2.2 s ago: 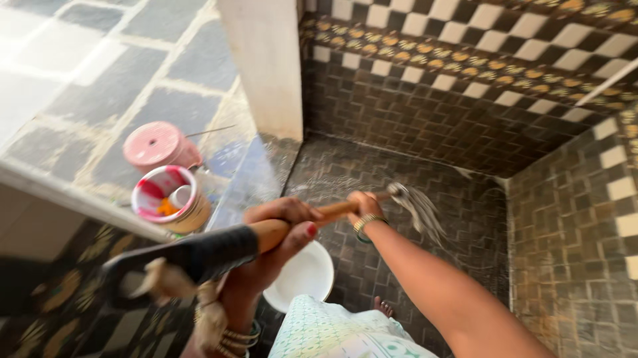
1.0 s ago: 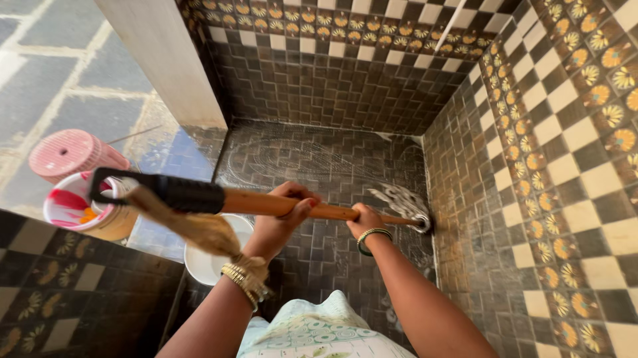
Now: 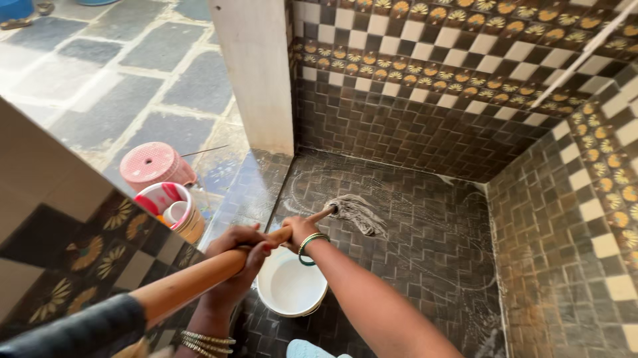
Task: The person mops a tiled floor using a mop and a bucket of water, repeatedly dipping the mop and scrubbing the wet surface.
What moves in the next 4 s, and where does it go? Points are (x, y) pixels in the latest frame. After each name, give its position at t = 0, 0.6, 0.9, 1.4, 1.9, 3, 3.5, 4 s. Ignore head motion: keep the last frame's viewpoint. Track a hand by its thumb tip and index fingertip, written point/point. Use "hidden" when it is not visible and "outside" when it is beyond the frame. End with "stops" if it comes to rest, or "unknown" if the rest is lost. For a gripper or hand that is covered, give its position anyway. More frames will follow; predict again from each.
string mop with wooden handle: (277, 237) (389, 262) (428, 276) (281, 245) (237, 249) (345, 253) (202, 259) (318, 224)
left hand: (268, 245)/(262, 245) (379, 248)/(381, 245) (441, 262)/(432, 262) (279, 262)/(272, 268) (218, 237)/(208, 241) (327, 241)/(325, 245) (163, 304)/(160, 302) (309, 237)/(304, 237)
right hand: (282, 244)/(285, 228) (399, 279)/(404, 266) (430, 291)/(433, 286) (293, 247)/(289, 229) (251, 255)/(248, 247) (362, 264)/(363, 258) (216, 262)/(217, 249) (324, 232)/(321, 226)

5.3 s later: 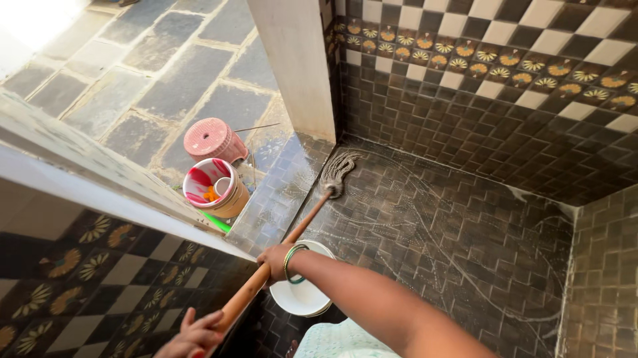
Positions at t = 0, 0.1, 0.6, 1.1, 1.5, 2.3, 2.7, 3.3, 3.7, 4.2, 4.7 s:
string mop with wooden handle: (257, 280) (267, 266) (392, 236) (468, 344) outside (416, 308) (396, 274) outside outside (383, 299) (414, 321)
left hand: (209, 323)/(216, 316) (215, 300)/(224, 293) (380, 257)/(382, 251) outside outside (404, 328)/(401, 321) (384, 262)/(378, 255) outside outside (351, 320)/(337, 315) (432, 306)/(424, 327)
right hand: (270, 285)/(265, 266) (282, 269)/(281, 253) (398, 239)/(406, 222) (465, 328)/(472, 328) outside (431, 309)/(436, 310) (399, 281)/(411, 276) outside outside (408, 293)/(412, 289) (405, 319)/(413, 320)

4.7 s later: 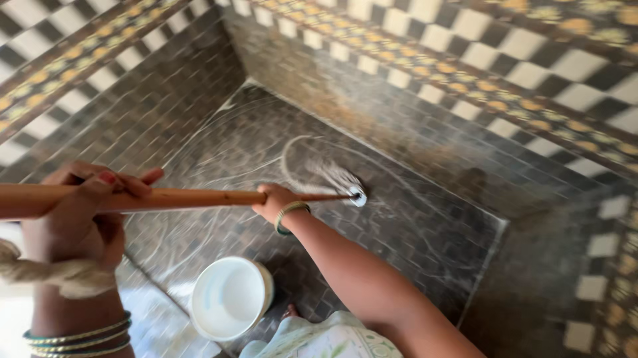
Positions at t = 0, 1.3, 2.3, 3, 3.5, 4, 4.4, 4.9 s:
string mop with wooden handle: (214, 199) (204, 225) (385, 205) (410, 202) (354, 191) (275, 229) (238, 233) (259, 250)
left hand: (107, 180)/(115, 190) (145, 266)/(145, 263) (359, 192)/(372, 187) (388, 181)/(399, 182) (332, 175)/(329, 170) (246, 274)/(248, 280) (144, 268)/(155, 284) (169, 267)/(167, 268)
right hand: (253, 206)/(260, 200) (227, 215)/(234, 211) (396, 219)/(407, 220) (423, 219)/(431, 216) (370, 205)/(375, 199) (289, 208)/(292, 201) (278, 219)/(273, 212) (313, 239)/(311, 233)

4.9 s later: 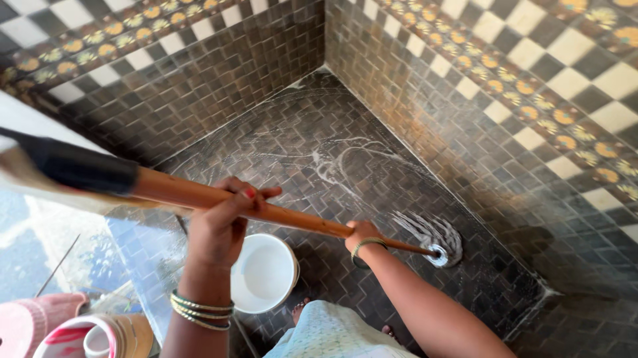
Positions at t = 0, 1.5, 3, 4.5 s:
string mop with wooden handle: (309, 223) (188, 173) (228, 171) (110, 237)
left hand: (248, 196)/(247, 197) (140, 151)/(138, 153) (190, 156)/(185, 161) (11, 231)/(9, 232)
right hand: (350, 236)/(349, 230) (226, 179)/(225, 180) (258, 176)/(259, 175) (164, 244)/(161, 236)

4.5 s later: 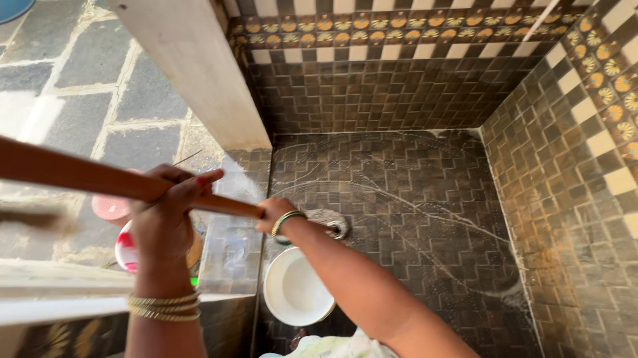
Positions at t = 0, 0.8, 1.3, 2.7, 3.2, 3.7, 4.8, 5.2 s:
string mop with wooden handle: (234, 208) (388, 180) (261, 219) (380, 172) (295, 182) (221, 228) (414, 199) (322, 228)
left hand: (190, 183)/(190, 184) (376, 158)/(374, 154) (241, 223)/(243, 221) (371, 151)/(370, 148) (288, 183)/(284, 183) (182, 218)/(174, 211) (405, 213)/(404, 202) (299, 243)/(294, 245)
right hand: (259, 226)/(259, 217) (398, 199)/(401, 200) (279, 220)/(276, 209) (393, 188)/(398, 189) (305, 166)/(304, 171) (232, 246)/(234, 229) (424, 206)/(429, 197) (336, 227)/(342, 213)

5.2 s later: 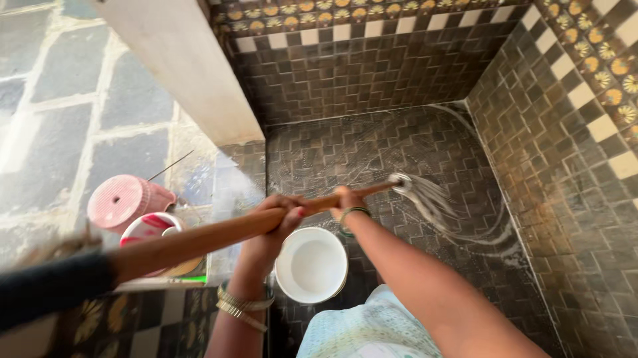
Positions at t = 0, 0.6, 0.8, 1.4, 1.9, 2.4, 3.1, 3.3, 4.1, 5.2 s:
string mop with wooden handle: (319, 204) (197, 250) (286, 236) (444, 241) (300, 243) (254, 246) (355, 179) (334, 167) (287, 175) (425, 100)
left hand: (302, 212)/(298, 215) (127, 239)/(134, 249) (245, 231)/(248, 234) (450, 232)/(446, 231) (281, 280)/(285, 275) (226, 270)/(224, 266) (329, 145)/(331, 149) (311, 149)/(312, 153) (276, 149)/(281, 148) (443, 65)/(435, 64)
right hand: (330, 206)/(335, 193) (224, 257)/(228, 240) (308, 234)/(308, 228) (455, 252)/(455, 252) (318, 235)/(314, 222) (271, 249)/(271, 236) (367, 200)/(377, 180) (337, 179)/(343, 159) (298, 186)/(294, 181) (426, 117)/(426, 117)

